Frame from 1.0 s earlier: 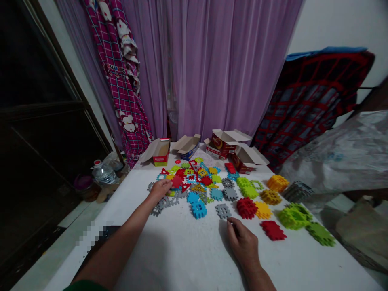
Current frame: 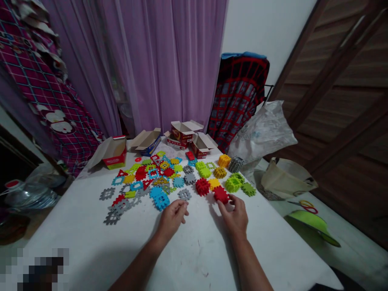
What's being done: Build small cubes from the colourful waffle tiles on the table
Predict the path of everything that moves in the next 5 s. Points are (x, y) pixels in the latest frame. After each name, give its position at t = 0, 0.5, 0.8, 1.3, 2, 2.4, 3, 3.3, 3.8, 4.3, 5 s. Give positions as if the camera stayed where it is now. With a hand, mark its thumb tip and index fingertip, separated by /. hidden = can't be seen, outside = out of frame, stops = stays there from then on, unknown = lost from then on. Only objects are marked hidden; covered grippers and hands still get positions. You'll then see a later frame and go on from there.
red window waffle tile: (119, 169) (119, 169) (119, 169) (119, 169) (131, 165) (132, 163) (173, 193) (185, 197) (189, 197) (191, 198) (194, 197)
left hand: (187, 203)/(187, 206) (143, 199)/(147, 199) (135, 200)/(139, 200) (123, 186)/(126, 184) (139, 175)/(141, 169) (139, 167)/(139, 168) (176, 192)/(174, 194) (184, 197)/(184, 198) (185, 197)/(185, 198) (190, 200)/(186, 199) (194, 199)/(191, 207)
right hand: (218, 201)/(225, 196) (222, 201)/(230, 198) (222, 203)/(230, 199) (216, 203)/(220, 196) (208, 207)/(209, 201) (209, 208)/(209, 201) (190, 207)/(192, 197) (191, 209)/(194, 200) (194, 207)/(198, 200) (201, 200)/(199, 196) (202, 202)/(201, 199)

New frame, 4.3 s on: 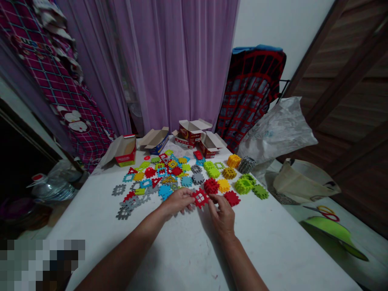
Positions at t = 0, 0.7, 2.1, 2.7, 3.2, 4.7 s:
red window waffle tile: (201, 198) (203, 198) (211, 185) stops
solid red waffle tile: (150, 172) (150, 172) (150, 172) (150, 172) (147, 169) (232, 196)
left hand: (198, 200)/(194, 198) (203, 199)/(199, 207) (186, 199)/(188, 207) (150, 178)/(147, 175) (147, 172)/(146, 175) (177, 190)/(178, 189)
right hand: (210, 200)/(207, 196) (210, 202)/(209, 199) (212, 189)/(219, 187) (197, 205)/(196, 203) (198, 205)/(196, 204) (237, 203)/(241, 202)

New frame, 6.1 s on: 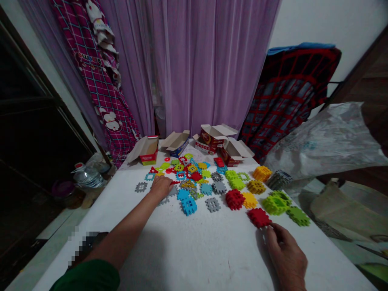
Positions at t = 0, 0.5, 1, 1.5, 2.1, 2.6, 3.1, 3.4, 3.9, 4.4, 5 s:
solid red waffle tile: (196, 176) (196, 176) (192, 174) (218, 204) (234, 213) (260, 214) stops
lime green window waffle tile: hidden hidden hidden (180, 167) (180, 167) (180, 167) (180, 167) (180, 167) (180, 166) (184, 168) (213, 204)
left hand: (172, 186)/(171, 186) (193, 182)/(192, 177) (191, 174)/(192, 175) (213, 200)/(211, 205) (228, 210)/(226, 214) (226, 215)/(225, 221) (225, 214)/(224, 221) (198, 188)/(198, 191) (183, 170)/(176, 167) (183, 167)/(183, 170) (211, 200)/(208, 203)
right hand: (267, 229)/(269, 226) (266, 228)/(267, 225) (268, 227)/(267, 225) (232, 223)/(235, 213) (236, 224)/(241, 219) (263, 221)/(269, 222) (266, 223)/(273, 223) (240, 221)/(237, 220) (220, 217)/(217, 217) (220, 216)/(217, 217) (224, 216)/(223, 207)

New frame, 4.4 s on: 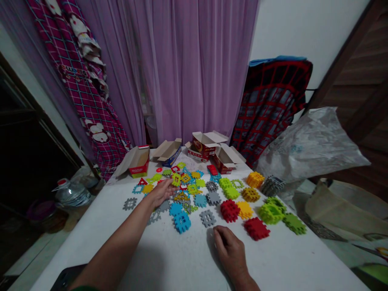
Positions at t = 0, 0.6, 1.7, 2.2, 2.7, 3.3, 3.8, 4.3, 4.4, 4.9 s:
lime green window waffle tile: (176, 179) (207, 220) (224, 226) (226, 232) (239, 237) (279, 211) (276, 209) (273, 210) stops
left hand: (175, 179)/(176, 182) (205, 215)/(202, 218) (218, 224)/(214, 216) (221, 227)/(220, 220) (236, 227)/(236, 224) (226, 227)/(222, 224) (223, 226)/(221, 226) (221, 227)/(220, 227) (213, 222)/(213, 221) (186, 193)/(188, 190)
right hand: (215, 233)/(213, 233) (220, 232)/(218, 221) (230, 235)/(229, 235) (237, 242)/(232, 226) (247, 251)/(246, 240) (280, 217)/(285, 218) (277, 215)/(281, 216) (285, 223)/(283, 222) (283, 224)/(281, 224) (236, 227)/(235, 225)

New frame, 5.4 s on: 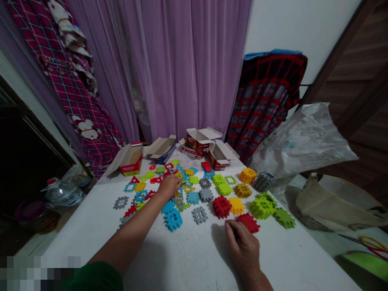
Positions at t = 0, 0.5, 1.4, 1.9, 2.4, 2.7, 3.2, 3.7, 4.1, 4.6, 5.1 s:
lime green window waffle tile: (184, 185) (207, 206) (262, 207) (266, 204) stops
solid lime green waffle tile: hidden (195, 180) (195, 180) (195, 180) (195, 180) (195, 180) (195, 179) (193, 180) (197, 174) (207, 176) (213, 179)
left hand: (180, 184)/(180, 186) (211, 216)/(204, 214) (226, 225)/(219, 218) (213, 229)/(210, 228) (212, 227)/(210, 230) (194, 196)/(194, 198) (193, 185)/(190, 181) (190, 182)/(188, 181) (191, 172)/(192, 176) (200, 175)/(202, 176) unknown
right hand: (227, 226)/(225, 224) (217, 226)/(220, 215) (258, 216)/(266, 215) (265, 209)/(272, 210) (266, 210)/(275, 211) (278, 215)/(277, 214) stops

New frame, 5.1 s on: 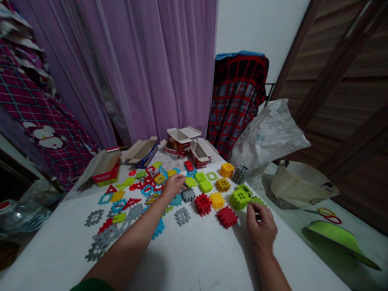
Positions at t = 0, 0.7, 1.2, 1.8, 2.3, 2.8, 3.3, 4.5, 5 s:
solid lime green waffle tile: (194, 179) (202, 182) (205, 185) stops
lime green window waffle tile: hidden (157, 164) (157, 164) (157, 164) (156, 164) (158, 162) (179, 180) (242, 200) (243, 196)

